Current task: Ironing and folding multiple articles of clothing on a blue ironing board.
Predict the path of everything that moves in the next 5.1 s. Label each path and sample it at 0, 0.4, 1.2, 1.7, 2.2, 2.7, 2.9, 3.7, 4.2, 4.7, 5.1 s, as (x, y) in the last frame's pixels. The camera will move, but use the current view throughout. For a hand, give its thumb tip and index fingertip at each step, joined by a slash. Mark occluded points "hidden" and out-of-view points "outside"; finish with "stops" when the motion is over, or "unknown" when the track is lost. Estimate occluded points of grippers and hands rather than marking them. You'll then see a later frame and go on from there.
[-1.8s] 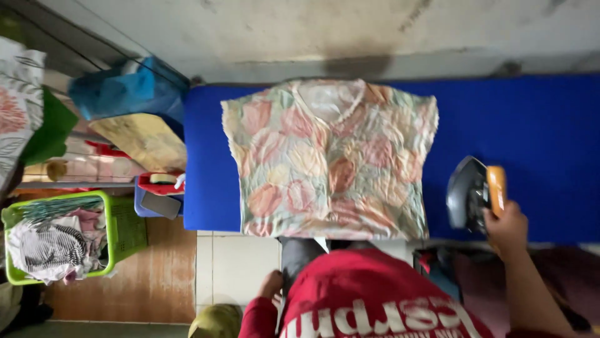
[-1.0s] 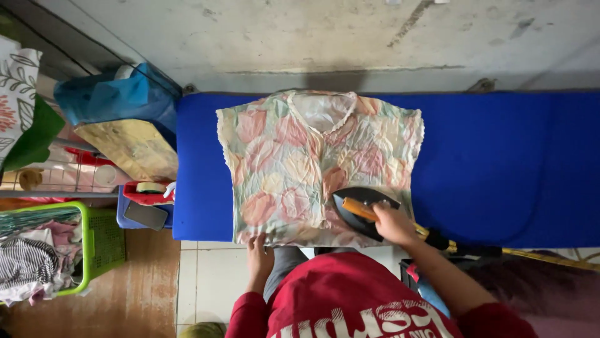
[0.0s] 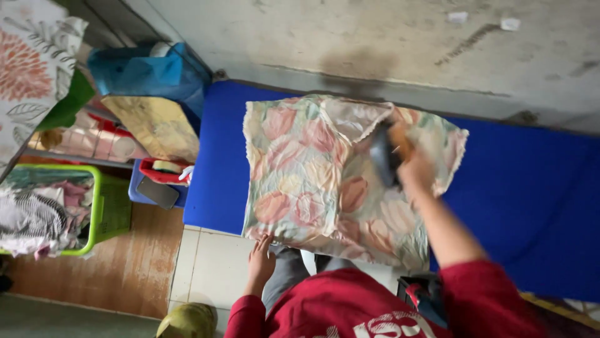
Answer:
iron with wooden handle: (388, 153) (374, 157) (384, 237) (340, 232) (354, 139) (293, 131) (328, 96) (338, 170) (449, 220) (445, 215) (353, 235)
pastel tulip-print blouse: (339, 180) (339, 180) (339, 180) (339, 180) (339, 180) (339, 180) (339, 180) (339, 180) (339, 180) (277, 204) (276, 218)
left hand: (271, 251)/(271, 233) (275, 254)/(274, 234) (254, 235)/(241, 229) (261, 240)/(257, 239) (215, 253)/(216, 251) (226, 262)/(226, 259) (232, 263)/(234, 258) (235, 253)/(232, 245) (221, 246)/(210, 237) (206, 235)/(203, 235) (199, 236)/(197, 239)
right hand: (407, 161)/(411, 156) (395, 160)/(398, 150) (400, 251)/(401, 241) (355, 245)/(351, 240) (357, 139)/(361, 137) (293, 127)/(293, 124) (327, 102)/(330, 93) (347, 178)/(350, 172) (445, 235)/(479, 223) (452, 231)/(466, 231) (366, 251)/(366, 237)

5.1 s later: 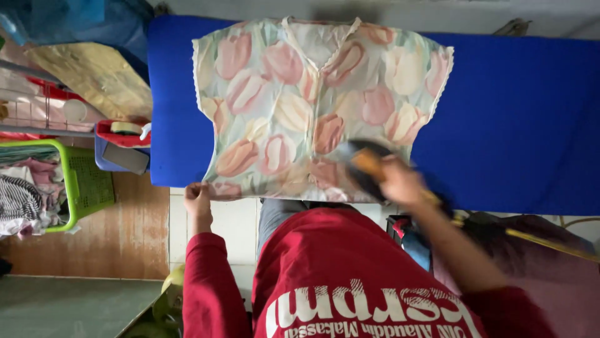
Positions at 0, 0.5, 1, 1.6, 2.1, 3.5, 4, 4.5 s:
iron with wooden handle: (370, 167) (440, 140) (463, 155) (449, 131) stops
pastel tulip-print blouse: (314, 113) (313, 115) (316, 119) (314, 102) (307, 111) outside outside outside
left hand: (206, 179)/(204, 182) (204, 182)/(191, 177) (226, 183)/(219, 176) (229, 178)/(221, 171) (205, 179)/(208, 182) outside outside outside
right hand: (389, 178)/(388, 163) (455, 154)/(471, 141) (468, 158)/(493, 159) (374, 189)/(379, 193) (403, 188)/(400, 188) unknown

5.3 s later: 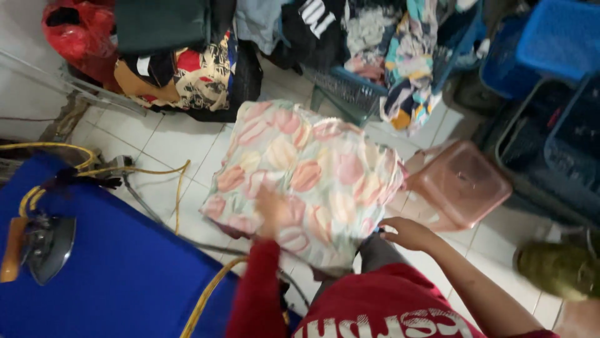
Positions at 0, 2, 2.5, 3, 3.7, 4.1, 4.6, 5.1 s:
left hand: (290, 197)/(274, 183) (317, 294)/(286, 279) outside outside outside outside outside outside

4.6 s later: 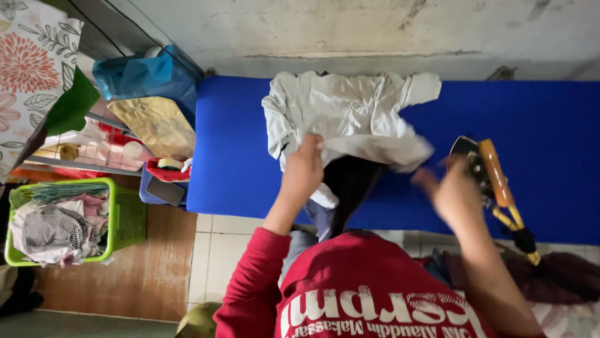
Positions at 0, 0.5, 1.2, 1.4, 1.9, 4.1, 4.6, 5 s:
white and navy T-shirt: (347, 127) (355, 130) (362, 114) (381, 174) (387, 159) (343, 144) (325, 154) (324, 155)
left hand: (318, 153)/(323, 143) (338, 256)/(364, 208) (325, 154)/(323, 139) (317, 149)/(315, 135) (303, 148)/(302, 132) (161, 119)/(148, 107) (267, 198)/(253, 193) (266, 212)/(263, 216)
right hand: (414, 179)/(438, 164) (371, 230)/(362, 227) (431, 230)/(415, 219) (435, 228)/(421, 216) (417, 218)/(405, 202) (537, 75)/(543, 67) (392, 197)/(404, 193) (407, 206)/(410, 209)

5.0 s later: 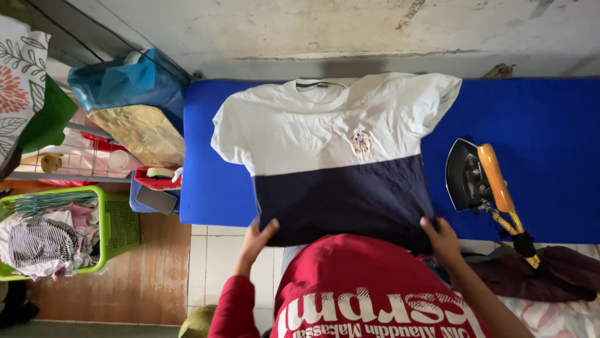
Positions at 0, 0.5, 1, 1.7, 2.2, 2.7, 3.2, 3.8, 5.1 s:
white and navy T-shirt: (337, 161) (335, 161) (329, 152) (349, 124) (436, 69) (354, 52) outside (341, 120) (371, 28)
left hand: (276, 221)/(273, 224) (266, 229)/(263, 230) (262, 221)/(260, 219) (292, 171)/(301, 165) (302, 172)/(309, 165) outside (149, 40)/(152, 42) (273, 189)/(266, 192) (220, 10)/outside
right hand: (425, 219)/(428, 221) (405, 213)/(409, 204) (347, 156)/(357, 135) (308, 156)/(301, 149) outside unknown

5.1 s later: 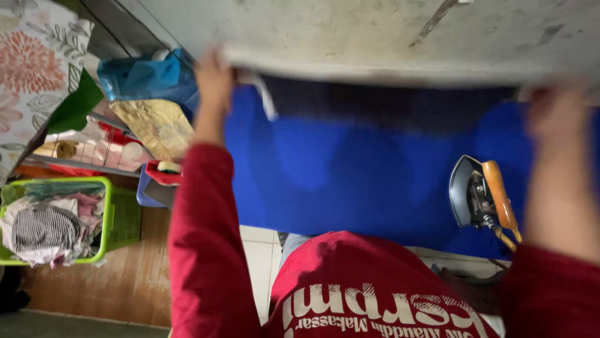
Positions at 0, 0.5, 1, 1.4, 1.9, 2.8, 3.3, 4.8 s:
white and navy T-shirt: (375, 89) (357, 85) (356, 142) (358, 146) (337, 168) (334, 212) (347, 155) (330, 216)
left hand: (230, 62)/(221, 48) (213, 102)/(216, 88) (221, 214)/(220, 213) (259, 162)/(251, 154) (246, 217)/(246, 217) (249, 255)/(252, 251) (125, 203)/(133, 196) (227, 283)/(227, 280)
right hand: (552, 87)/(550, 82) (500, 89)/(496, 88) (441, 202)/(437, 199) (445, 206)/(439, 201) (437, 214)/(432, 208) (415, 246)/(416, 250) unknown

